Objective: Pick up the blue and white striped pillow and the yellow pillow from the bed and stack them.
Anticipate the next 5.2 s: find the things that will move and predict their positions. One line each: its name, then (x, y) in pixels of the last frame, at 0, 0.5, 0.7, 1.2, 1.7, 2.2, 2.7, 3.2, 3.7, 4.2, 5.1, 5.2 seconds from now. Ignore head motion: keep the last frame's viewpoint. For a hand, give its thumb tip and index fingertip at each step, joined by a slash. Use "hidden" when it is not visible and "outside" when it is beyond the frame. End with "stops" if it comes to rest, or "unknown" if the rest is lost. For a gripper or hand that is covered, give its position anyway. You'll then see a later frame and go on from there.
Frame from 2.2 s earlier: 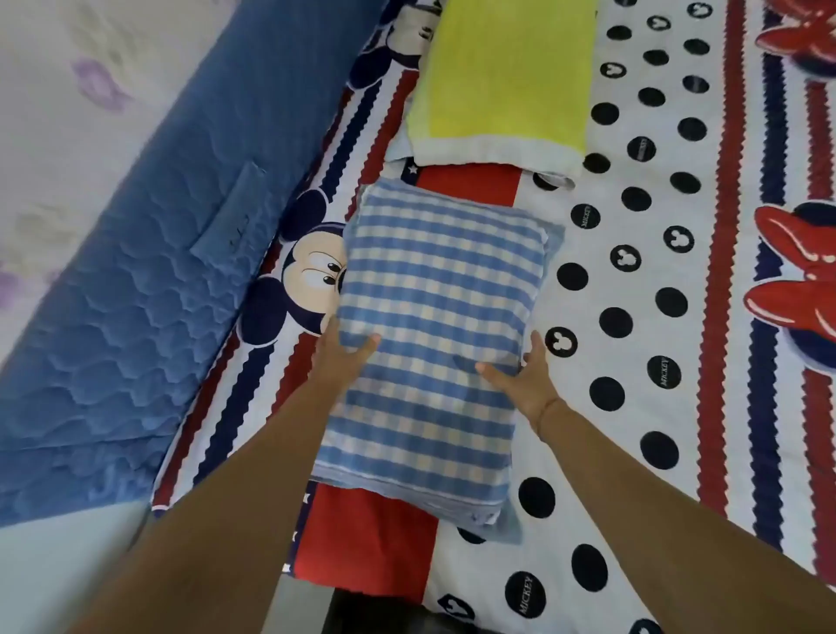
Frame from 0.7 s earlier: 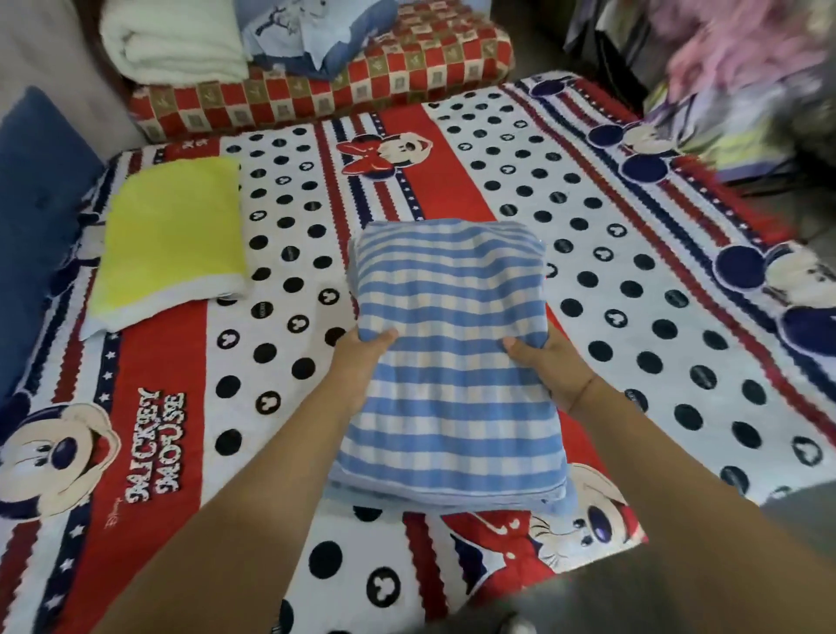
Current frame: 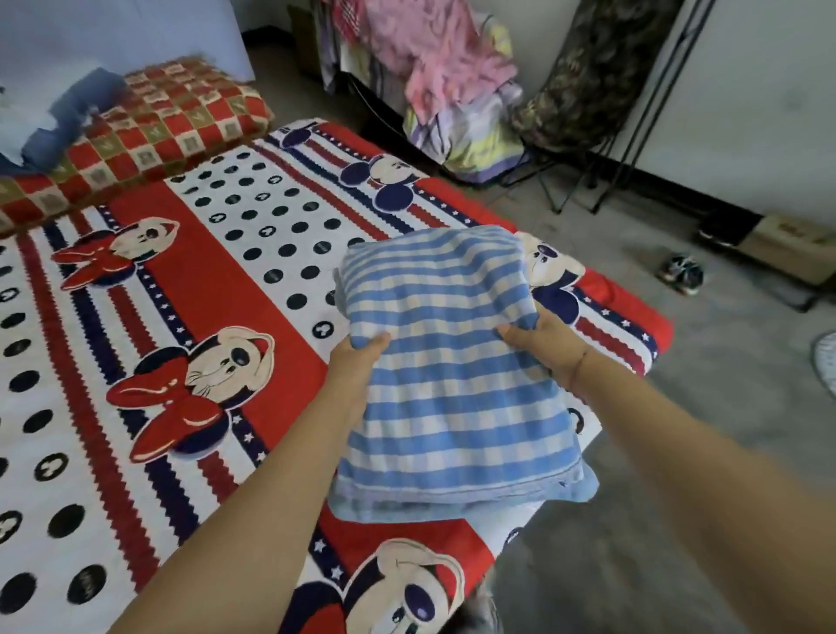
blue and white striped pillow: (451, 366) (519, 284) (524, 268) (527, 267) (523, 277) (534, 279) (518, 275) (518, 275) hidden hidden hidden hidden
left hand: (393, 331)/(385, 330) (464, 270)/(454, 276) (472, 260)/(464, 265) (499, 276)/(482, 298) (520, 296)/(474, 332) (538, 302)/(505, 333) (470, 315)/(438, 335) (293, 420)/(243, 448) outside outside outside outside
right hand: (494, 325)/(494, 309) (545, 249)/(538, 241) (541, 236)/(534, 228) (541, 250)/(530, 239) (560, 283)/(555, 274) (570, 289)/(564, 282) (508, 275)/(506, 245) (336, 358)/(332, 299) outside/(39, 516) outside outside outside

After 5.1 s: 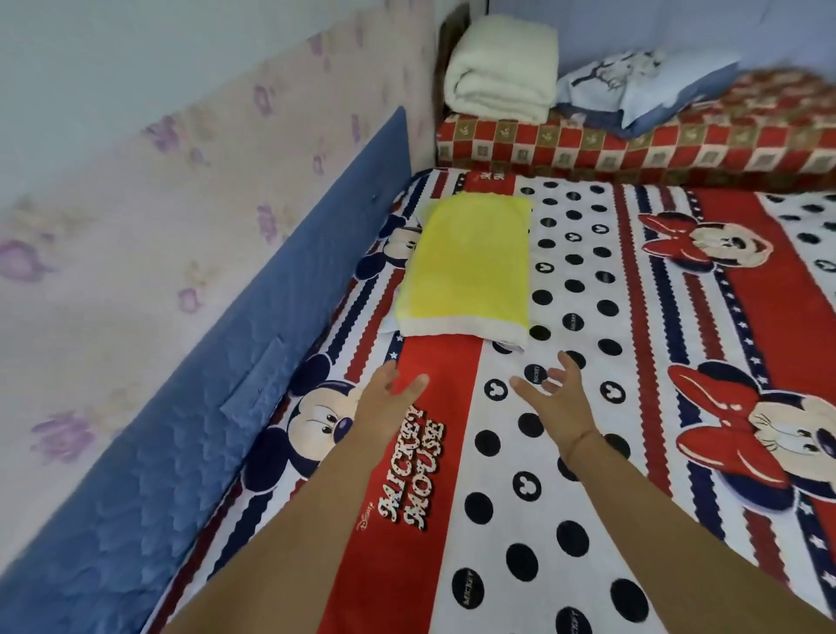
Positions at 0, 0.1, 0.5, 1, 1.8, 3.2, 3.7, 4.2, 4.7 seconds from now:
yellow pillow: (468, 265) (468, 265) (468, 265) (469, 268) (477, 277) (473, 525) (474, 545) (475, 556) (477, 559)
left hand: (426, 369)/(394, 356) (426, 354)/(397, 342) (411, 314)/(387, 309) (425, 292)/(402, 292) (433, 314)/(421, 318) outside (394, 620)/(345, 603) (426, 490)/(393, 495) (439, 491)/(421, 497)
right hand: (513, 375)/(557, 349) (510, 359)/(555, 336) (485, 303)/(523, 287) (478, 304)/(517, 291) (507, 317)/(526, 322) outside outside/(598, 627) (508, 507)/(557, 502) (521, 514)/(534, 504)

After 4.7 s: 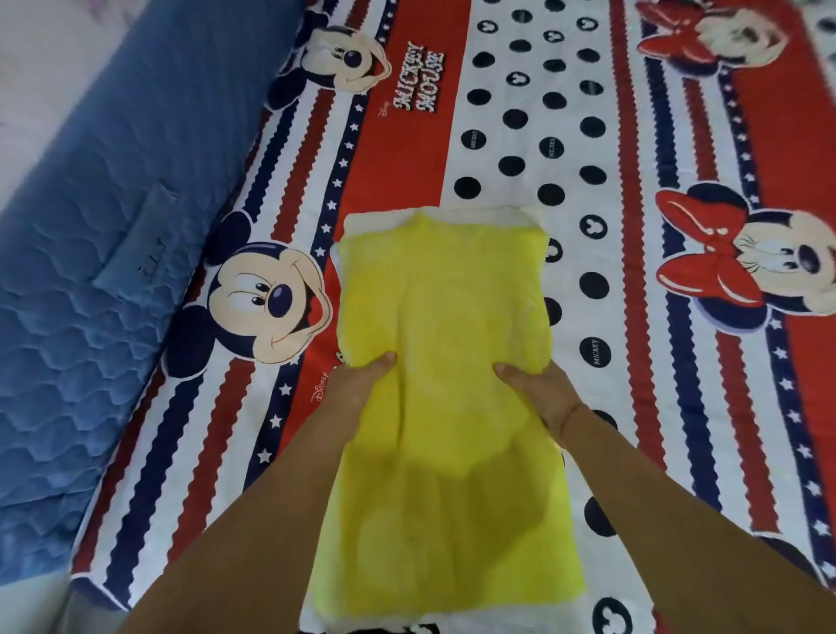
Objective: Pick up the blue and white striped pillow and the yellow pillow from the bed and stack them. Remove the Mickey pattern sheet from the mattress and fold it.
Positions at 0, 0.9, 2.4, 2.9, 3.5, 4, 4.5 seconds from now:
yellow pillow: (447, 412) outside outside outside outside outside hidden
left hand: (399, 349)/(380, 359) outside outside outside outside outside outside
right hand: (495, 362)/(508, 351) outside outside outside outside outside outside

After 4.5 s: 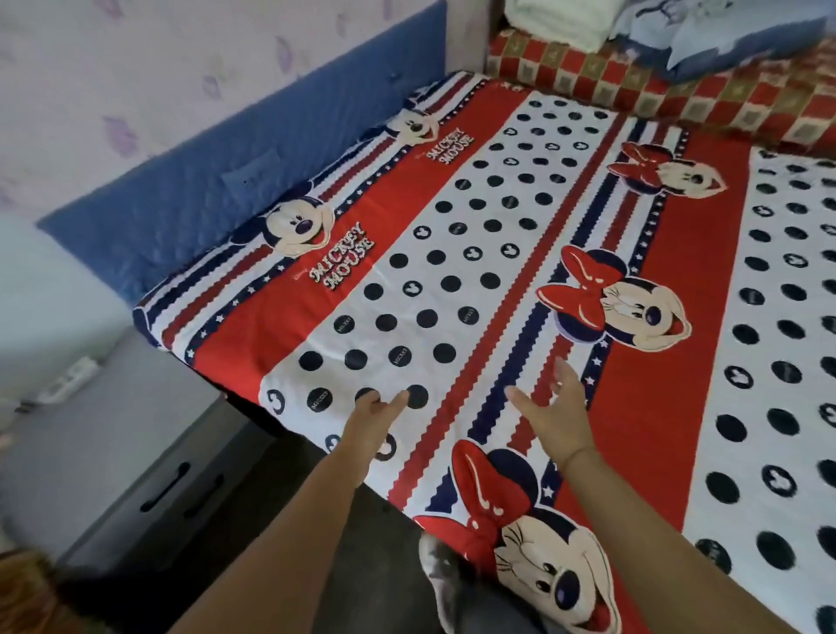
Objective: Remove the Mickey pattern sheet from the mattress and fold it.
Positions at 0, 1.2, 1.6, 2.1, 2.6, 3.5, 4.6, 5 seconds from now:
Mickey pattern bed sheet: (588, 288) (588, 288) (588, 288) (588, 288) (263, 282) (228, 243) (332, 276) (335, 284)
left hand: (405, 388)/(387, 394) (132, 309)/(139, 328) (141, 339)/(149, 340) (133, 339)/(138, 339) (151, 338)/(156, 340) (101, 294)/(98, 294) (220, 355)/(226, 364) (170, 374)/(179, 376)
right hand: (507, 386)/(553, 354) (170, 290)/(206, 276) (153, 303)/(188, 291) (144, 313)/(179, 300) (148, 319)/(185, 305) (149, 332)/(145, 351) (228, 374)/(215, 379) (242, 380)/(226, 383)

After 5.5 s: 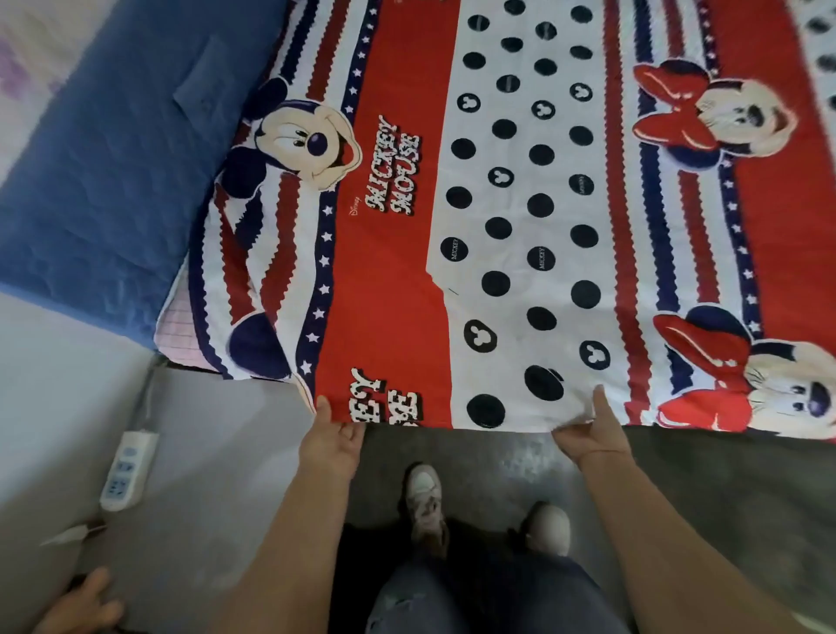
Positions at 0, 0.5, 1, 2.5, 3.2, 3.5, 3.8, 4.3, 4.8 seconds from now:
Mickey pattern bed sheet: (575, 183) (741, 175) (771, 190) outside outside outside outside outside outside
left hand: (333, 393)/(348, 394) (579, 392)/(574, 385) (516, 416)/(517, 412) outside outside outside outside outside outside
right hand: (586, 378)/(568, 379) (621, 395)/(604, 388) (834, 381)/(783, 391) outside outside outside outside outside outside

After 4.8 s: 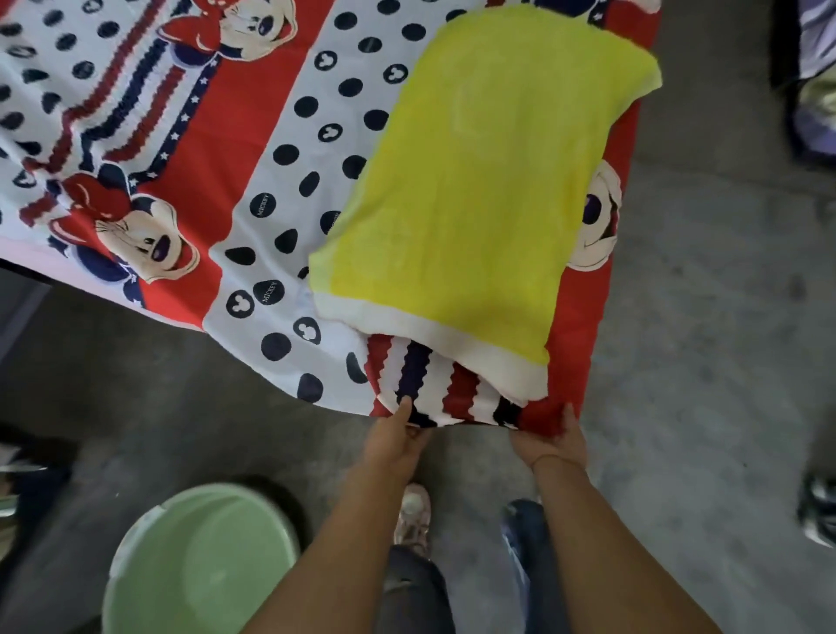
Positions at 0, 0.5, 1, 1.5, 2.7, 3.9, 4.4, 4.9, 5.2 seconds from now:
Mickey pattern bed sheet: (209, 144) (302, 182) (291, 202) (354, 157) (421, 121) outside outside outside outside
left hand: (412, 400)/(416, 395) (485, 391)/(496, 383) (579, 423)/(557, 415) (580, 429)/(565, 419) (628, 370)/(619, 369) (644, 243)/(642, 241) (688, 72)/(691, 72) (680, 64)/(673, 68) (652, 30)/(641, 50)
right hand: (555, 395)/(540, 387) (598, 403)/(603, 398) (589, 391)/(565, 400) (614, 327)/(588, 328) (618, 280)/(598, 304) (674, 67)/(653, 88) (709, 15)/(690, 41) outside outside

